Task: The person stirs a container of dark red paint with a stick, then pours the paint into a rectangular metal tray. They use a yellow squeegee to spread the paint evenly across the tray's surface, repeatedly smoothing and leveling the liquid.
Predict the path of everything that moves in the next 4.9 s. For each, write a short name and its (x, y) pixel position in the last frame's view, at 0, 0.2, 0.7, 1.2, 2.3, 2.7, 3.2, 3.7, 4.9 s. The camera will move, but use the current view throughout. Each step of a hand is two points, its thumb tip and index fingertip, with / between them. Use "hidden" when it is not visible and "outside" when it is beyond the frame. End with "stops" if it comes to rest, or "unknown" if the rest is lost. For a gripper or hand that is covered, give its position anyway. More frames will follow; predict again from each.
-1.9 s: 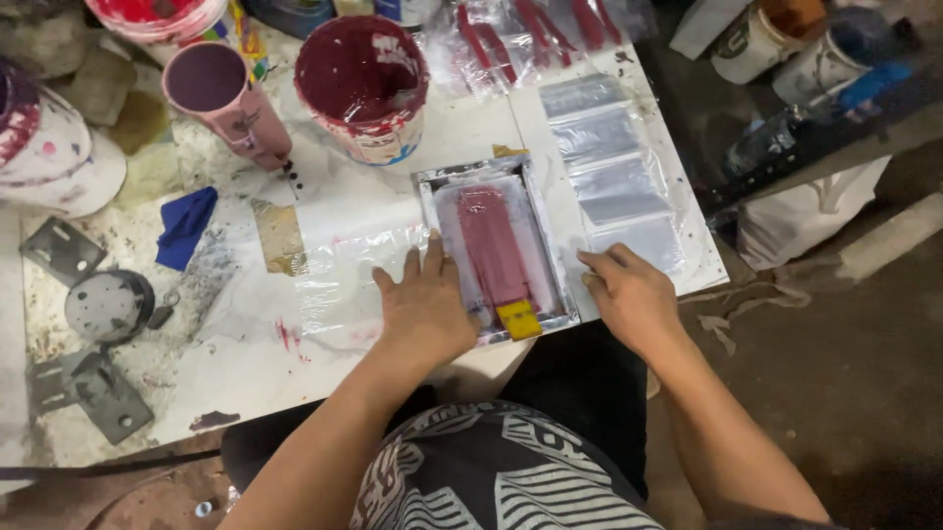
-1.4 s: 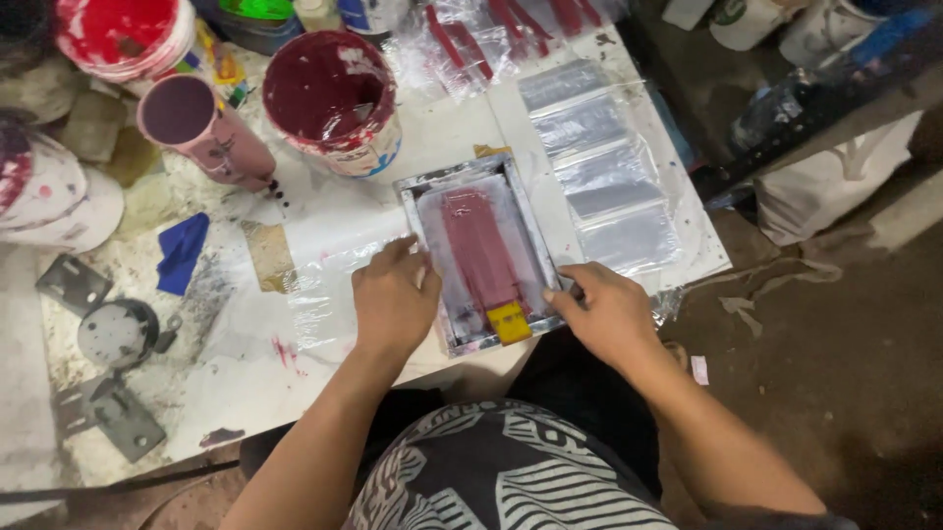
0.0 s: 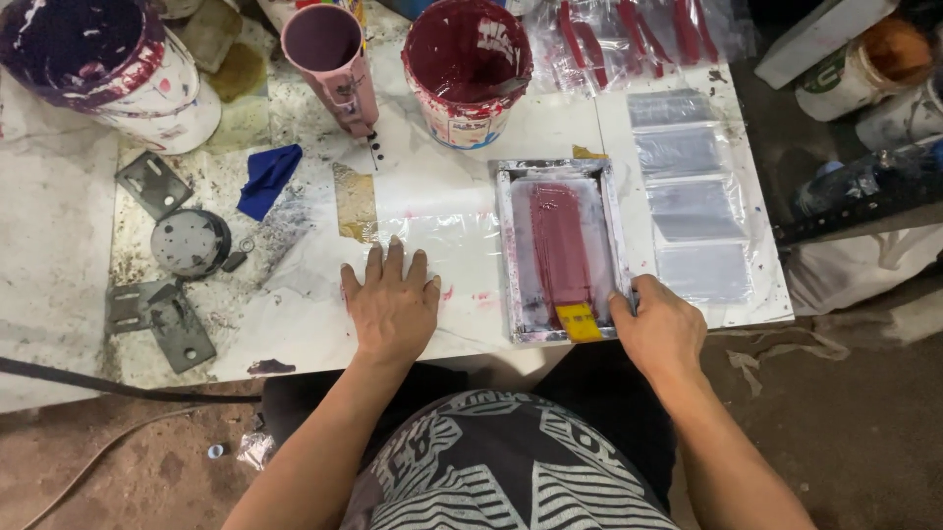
rectangular metal screen frame (tray): (560, 252) (561, 250) (638, 220) (511, 252) (492, 250) stops
left hand: (431, 277)/(418, 256) (432, 278)/(419, 255) (423, 282)/(414, 257) (467, 281)/(448, 279) (435, 289)/(419, 285) (438, 288)/(424, 284) stops
right hand: (617, 297)/(634, 292) (619, 295)/(635, 291) (692, 284)/(710, 284) (574, 305)/(590, 298) (568, 286)/(575, 267) (600, 280)/(601, 265) stops

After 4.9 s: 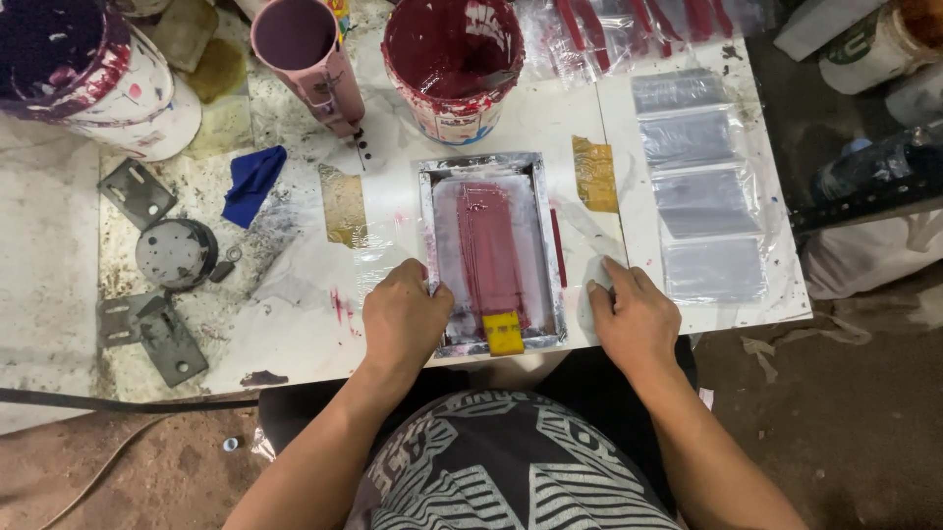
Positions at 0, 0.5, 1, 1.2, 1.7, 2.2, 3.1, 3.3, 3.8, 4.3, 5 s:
left hand: (436, 291)/(421, 283) (436, 290)/(420, 282) (436, 292)/(421, 284) (437, 290)/(420, 284) (436, 290)/(421, 285) (436, 290)/(421, 285) (439, 290)/(423, 287) (440, 290)/(424, 286) (440, 292)/(421, 281) (444, 294)/(431, 250) (448, 350)/(430, 249)
right hand: (595, 283)/(604, 265) (595, 282)/(603, 265) (595, 282)/(603, 265) (596, 282)/(604, 265) (595, 282)/(605, 264) (594, 282)/(604, 264) (602, 280)/(612, 261) (583, 290)/(593, 263) (555, 317)/(563, 284) (549, 317)/(554, 285) (546, 314)/(551, 285)

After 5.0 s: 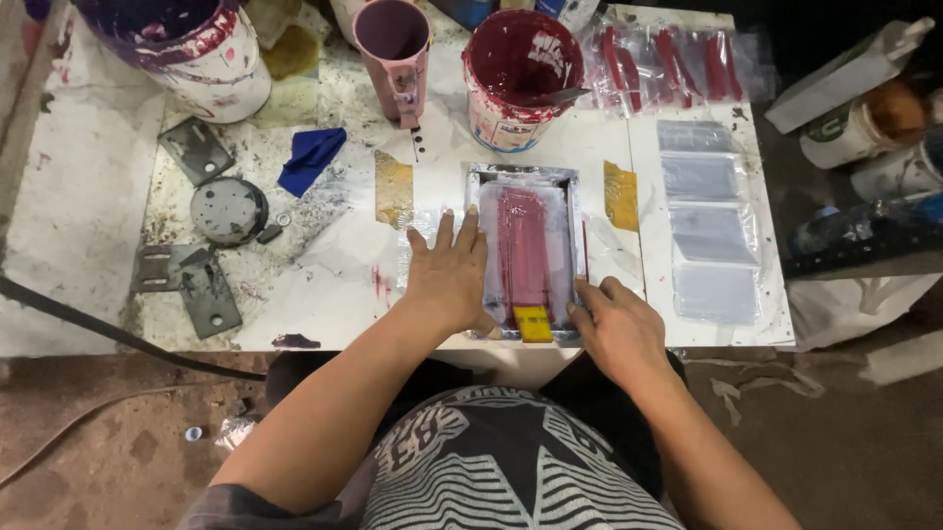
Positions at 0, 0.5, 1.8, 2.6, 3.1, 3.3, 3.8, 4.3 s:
yellow squeegee: (532, 322) (528, 321) (521, 200) (511, 199) (512, 203) (520, 270) (527, 269) (515, 206)
left hand: (486, 330)/(479, 237) (484, 334)/(478, 237) (510, 339)/(480, 241) (520, 330)/(480, 237) (523, 330)/(480, 236) stops
right hand: (574, 310)/(578, 286) (530, 346)/(525, 330) (536, 207)/(542, 205) (512, 205)/(523, 208) (510, 210)/(519, 214) (523, 276)/(534, 277) (545, 273)/(545, 265) (517, 217)/(523, 215)

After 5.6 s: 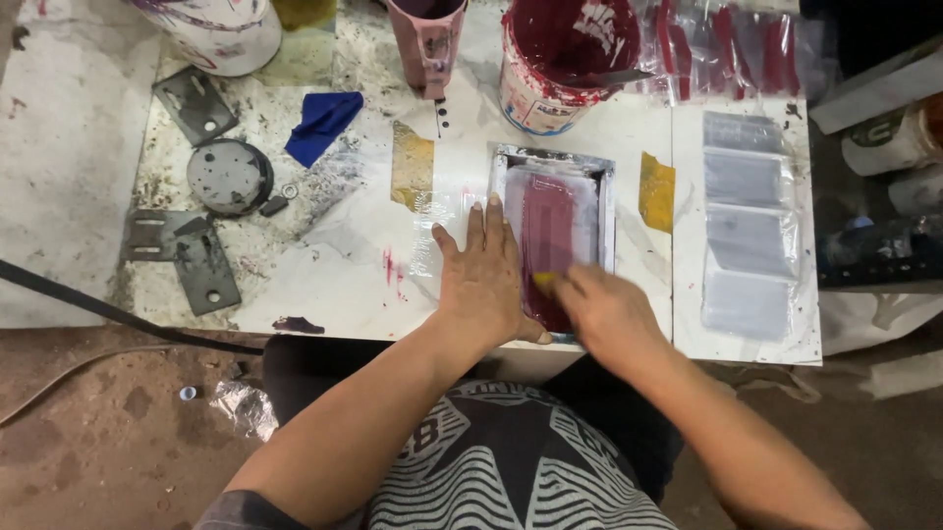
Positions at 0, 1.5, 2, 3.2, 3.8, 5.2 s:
yellow squeegee: (545, 280) (553, 231) (547, 188) (555, 193) (557, 290) (556, 187)
right hand: (559, 297)/(555, 291) (557, 251)/(557, 246) (555, 195)/(560, 186) (565, 201)/(569, 190) (565, 310)/(559, 304) (564, 191)/(567, 181)

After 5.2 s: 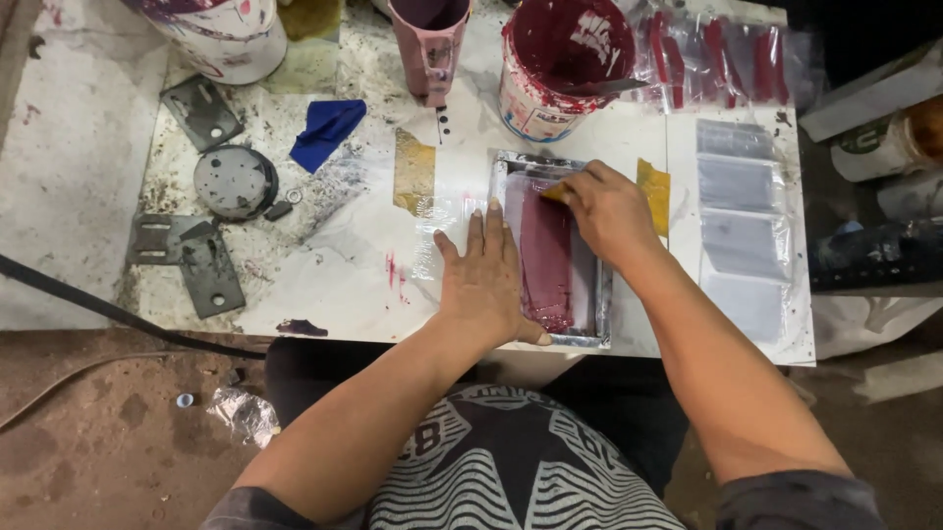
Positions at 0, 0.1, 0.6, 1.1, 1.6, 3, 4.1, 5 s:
rectangular metal screen frame (tray): (550, 250) (550, 250) (550, 250) (550, 250) (550, 250) (555, 253) (532, 251) (474, 241)
yellow squeegee: (554, 191) (553, 193) (551, 290) (553, 310) (554, 322) (483, 325) stops
left hand: (542, 343)/(506, 232) (546, 344)/(506, 233) (538, 341)/(505, 233) (541, 341)/(506, 232) (536, 350)/(506, 233) (506, 246)/(482, 247) (473, 245)/(455, 245) (415, 231)/(398, 233)
right hand: (562, 195)/(565, 185) (557, 197)/(561, 189) (562, 308)/(559, 302) (563, 333)/(561, 322) (558, 345)/(555, 333) (651, 290)/(651, 281) stops

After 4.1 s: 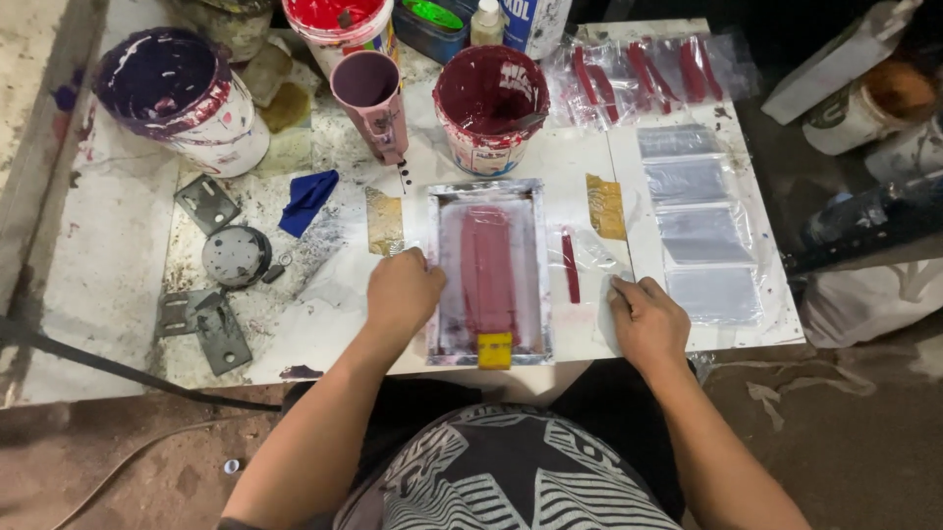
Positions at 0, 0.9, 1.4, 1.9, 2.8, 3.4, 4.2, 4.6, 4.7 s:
rectangular metal screen frame (tray): (488, 272) (436, 272) stops
left hand: (434, 276)/(423, 279) (383, 272)/(371, 276) (392, 276)/(379, 275) (395, 278)/(382, 273) (396, 277)/(383, 273) (391, 273)/(384, 282) (390, 302)/(378, 305) (397, 308)/(379, 318) (399, 309)/(379, 318)

